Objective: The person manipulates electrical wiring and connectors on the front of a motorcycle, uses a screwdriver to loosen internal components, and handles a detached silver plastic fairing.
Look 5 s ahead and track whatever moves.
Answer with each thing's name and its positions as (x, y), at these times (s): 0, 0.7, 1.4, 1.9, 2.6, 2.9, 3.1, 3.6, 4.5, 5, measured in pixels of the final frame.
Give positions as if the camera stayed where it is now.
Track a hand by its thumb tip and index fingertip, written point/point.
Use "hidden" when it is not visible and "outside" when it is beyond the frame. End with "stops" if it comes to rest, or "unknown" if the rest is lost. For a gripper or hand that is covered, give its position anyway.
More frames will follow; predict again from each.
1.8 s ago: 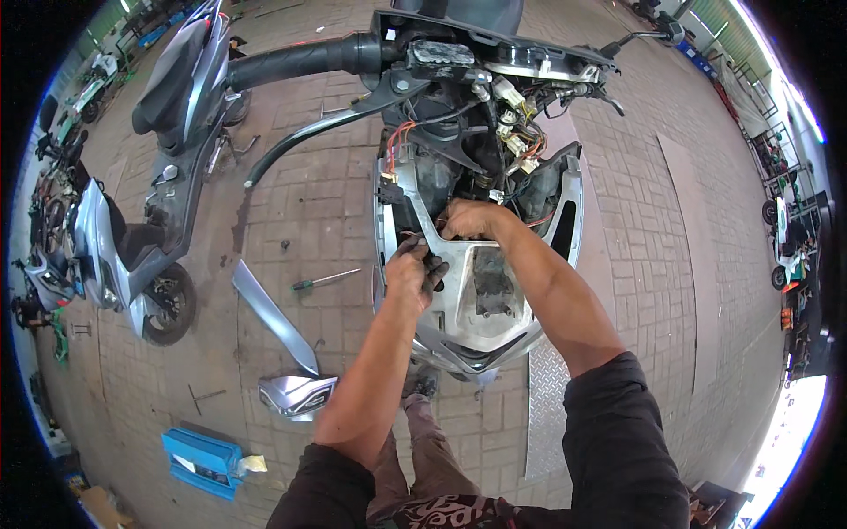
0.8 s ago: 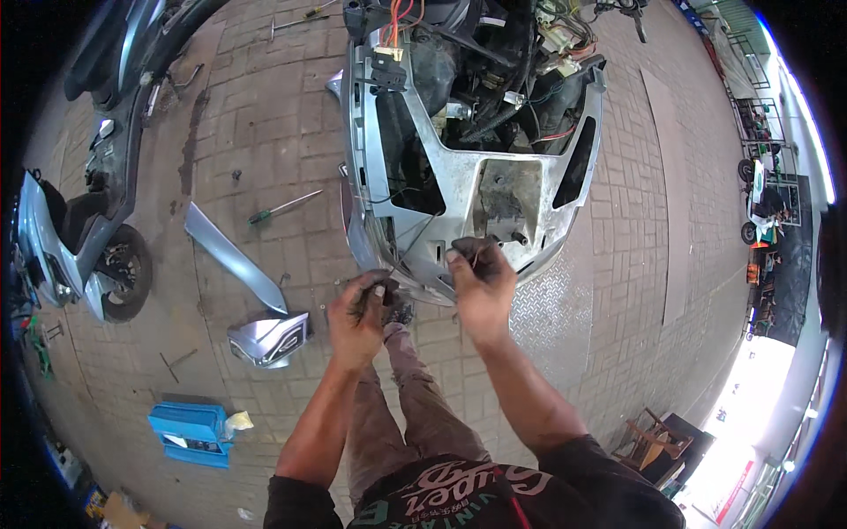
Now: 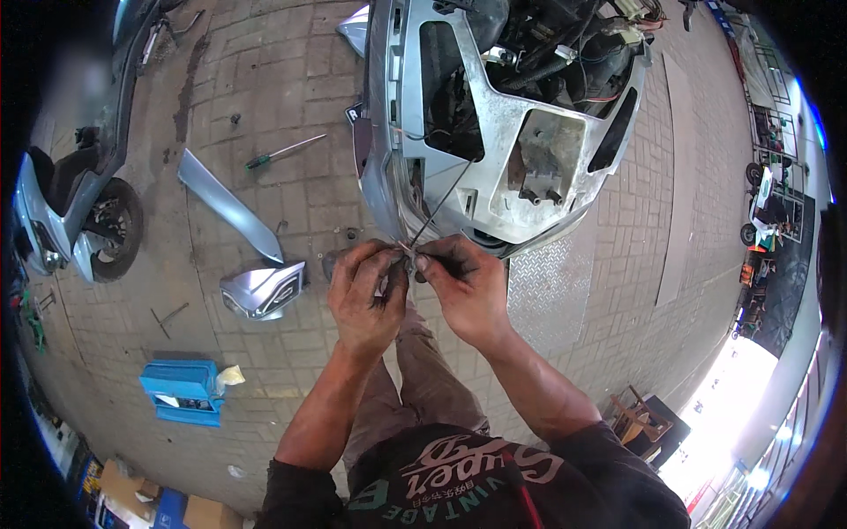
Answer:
thin black cable with purple wire end: (431, 216) (432, 222) (430, 221) (440, 217) (447, 226) (460, 224) (459, 228) (463, 224) (462, 221) (478, 218)
left hand: (396, 270)/(393, 252) (401, 277)/(402, 262) (398, 259)/(386, 249) (403, 250)/(397, 238) (431, 260)/(436, 250) (452, 255)/(449, 255) (458, 258)/(450, 259) (465, 265)/(454, 267) (461, 261)/(452, 266) (480, 250)/(472, 253)
right hand: (424, 261)/(423, 254) (425, 262)/(423, 259) (414, 253)/(407, 244) (422, 260)/(432, 251) (436, 273)/(449, 260) (447, 281)/(461, 265) (450, 285)/(465, 268) (465, 287)/(476, 264) (468, 284)/(472, 264) (481, 281)/(492, 263)

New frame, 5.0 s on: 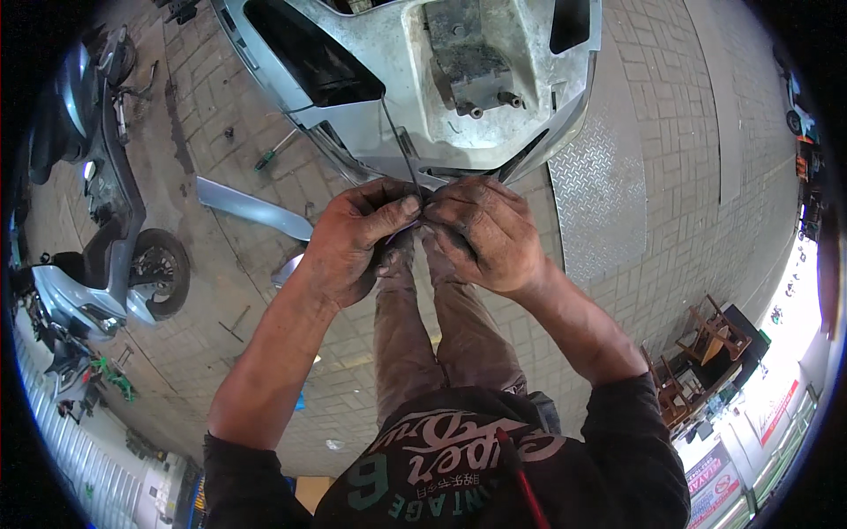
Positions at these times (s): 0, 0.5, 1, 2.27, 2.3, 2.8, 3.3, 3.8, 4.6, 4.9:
thin black cable with purple wire end: (406, 161) (402, 167) (395, 167) (381, 168) (379, 169) (388, 163) (380, 161) (384, 171) stops
left hand: (414, 200)/(420, 202) (412, 208)/(419, 201) (393, 203)/(402, 210) (379, 195)/(387, 212) (376, 194)/(381, 213) (368, 188)/(377, 215) (373, 193)/(381, 210) (380, 196)/(387, 214) (377, 201)/(392, 218) (386, 205)/(396, 213)
right hand: (438, 232)/(436, 210) (446, 226)/(442, 210) (426, 235)/(426, 214) (429, 216)/(432, 199) (433, 212)/(434, 201) (409, 220)/(410, 199) (421, 222)/(428, 197) (412, 213)/(413, 215) (415, 236)/(427, 211) (415, 219)/(409, 221)

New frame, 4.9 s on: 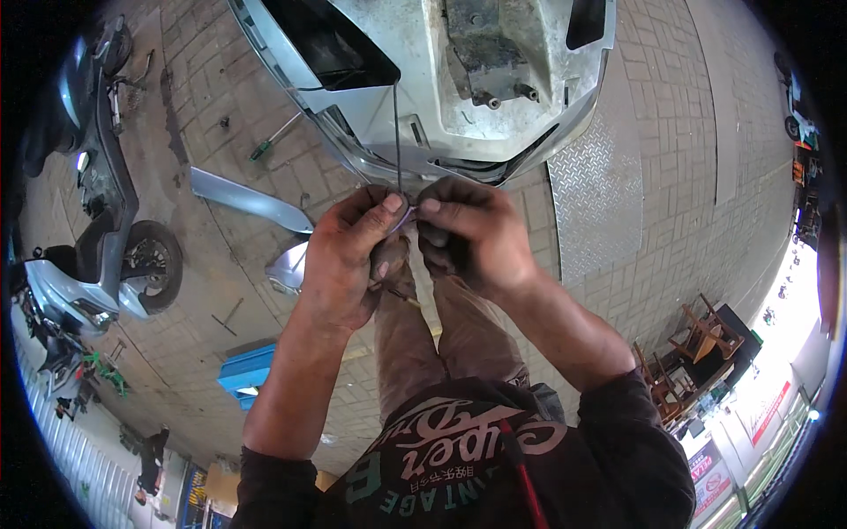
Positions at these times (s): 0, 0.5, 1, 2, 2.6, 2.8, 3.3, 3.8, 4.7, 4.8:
thin black cable with purple wire end: (398, 159) (408, 160) (400, 135) (398, 125) (402, 122) (404, 120) (398, 122) (396, 121) (356, 151) (348, 143)
left hand: (397, 195)/(406, 204) (406, 210)/(424, 211) (397, 231)/(394, 209) (390, 227)/(384, 209) (380, 224)/(369, 207) (373, 222)/(368, 207) (381, 224)/(382, 212) (389, 226)/(383, 210) (331, 194)/(322, 187) (322, 181)/(312, 179)
right hand: (425, 211)/(419, 213) (461, 205)/(456, 195) (427, 207)/(406, 186) (410, 210)/(398, 192) (415, 203)/(401, 184) (417, 205)/(402, 186) (416, 216)/(403, 201) (412, 205)/(399, 189) (448, 273)/(452, 261) (457, 273)/(461, 263)

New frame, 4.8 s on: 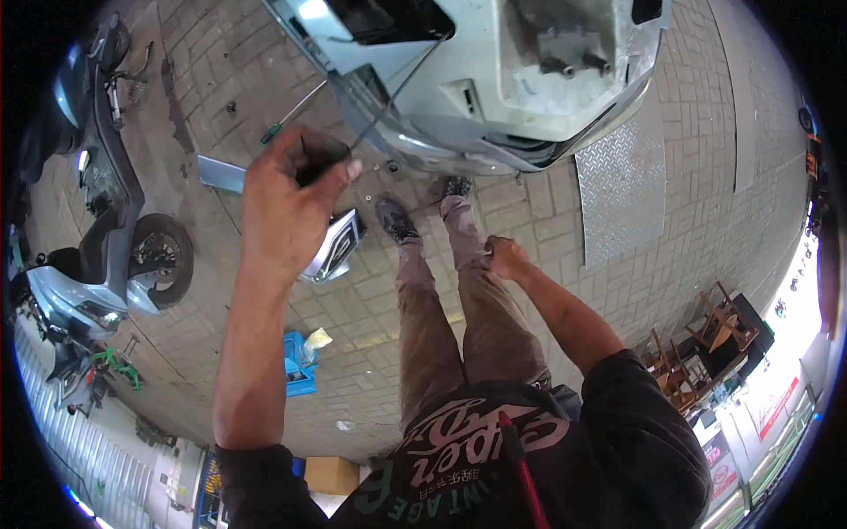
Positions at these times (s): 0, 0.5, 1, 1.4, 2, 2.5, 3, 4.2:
thin black cable with purple wire end: (380, 114) (352, 94) (387, 52) (368, 108) (362, 125) (358, 126) (360, 127) (383, 91)
roll of black electrical tape: hidden hidden hidden (426, 241) (361, 173) (358, 168) (361, 176) (303, 141)
left hand: (348, 160)/(335, 158) (354, 109)/(338, 82) (341, 115)/(321, 83) (331, 176)/(335, 155) (325, 217)/(316, 180) (321, 209)/(304, 169) (327, 213)/(321, 175) (350, 208)/(335, 178)
right hand: (486, 258)/(489, 247) (408, 195)/(407, 188) (392, 183)/(396, 177) (429, 262)/(422, 231) (381, 186)/(383, 169) (374, 178)/(380, 173) (376, 197)/(383, 177) (343, 154)/(356, 107)

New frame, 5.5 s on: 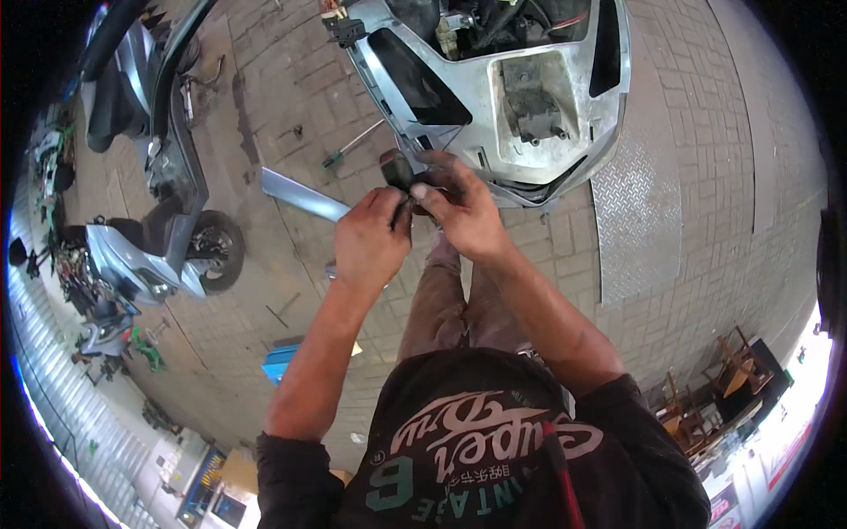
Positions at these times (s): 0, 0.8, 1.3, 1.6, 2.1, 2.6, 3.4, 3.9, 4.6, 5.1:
thin black cable with purple wire end: (437, 149) (426, 159) (437, 148) (402, 178) (443, 148) (445, 153) (438, 154) (462, 160) hidden hidden
roll of black electrical tape: (396, 168) (424, 193) (406, 157) (428, 163) (443, 188) (451, 186) (515, 101) hidden hidden hidden
left hand: (405, 209)/(398, 201) (388, 187)/(384, 178) (409, 200)/(395, 192) (400, 184)/(393, 172) (420, 193)/(417, 190) (423, 187)/(422, 188) (422, 182)/(407, 183) (478, 192)/(471, 190) (414, 357)/(411, 354) (402, 371)/(403, 370)
right hand: (417, 189)/(417, 165) (416, 200)/(439, 195) (408, 173)/(406, 160) (471, 143)/(438, 147) (430, 195)/(441, 180) (437, 197)/(438, 184) (510, 110)/(515, 66) (528, 173)/(544, 132) (481, 246)/(486, 238) (471, 188)/(474, 180)

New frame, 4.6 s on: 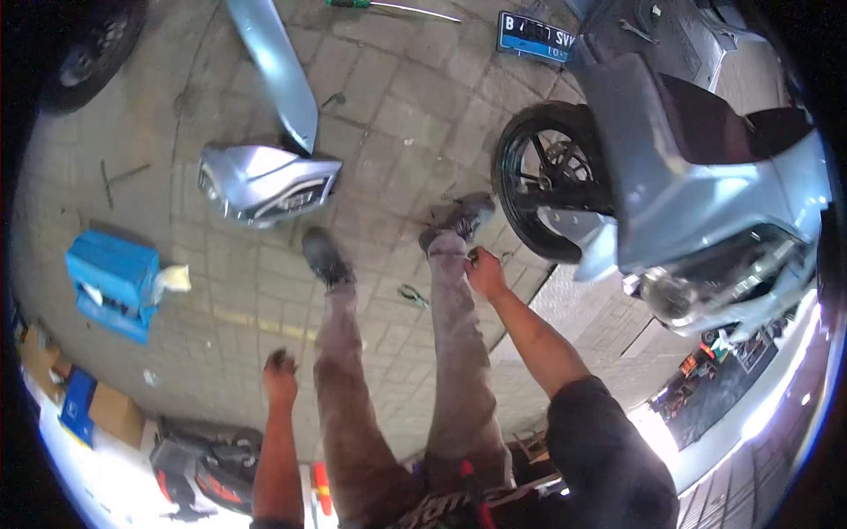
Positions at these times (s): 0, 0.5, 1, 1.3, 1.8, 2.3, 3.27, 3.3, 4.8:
green-handled needle-nose pliers: (413, 295) (413, 295) (413, 295) (413, 295) (417, 300) (392, 357) hidden hidden (473, 524)
short dark wire piece with connector: hidden (471, 170) (406, 203) (337, 264) (324, 268) (243, 418) hidden hidden hidden
left hand: (289, 358)/(283, 348) (255, 357)/(254, 353) (341, 266)/(332, 229) (333, 271)/(336, 256) (323, 265)/(322, 271) (240, 425)/(243, 411) unknown
right hand: (463, 261)/(471, 253) (473, 175)/(482, 170) (398, 207)/(398, 203) (345, 256)/(339, 261) (413, 284)/(408, 296) (405, 348)/(388, 350) unknown

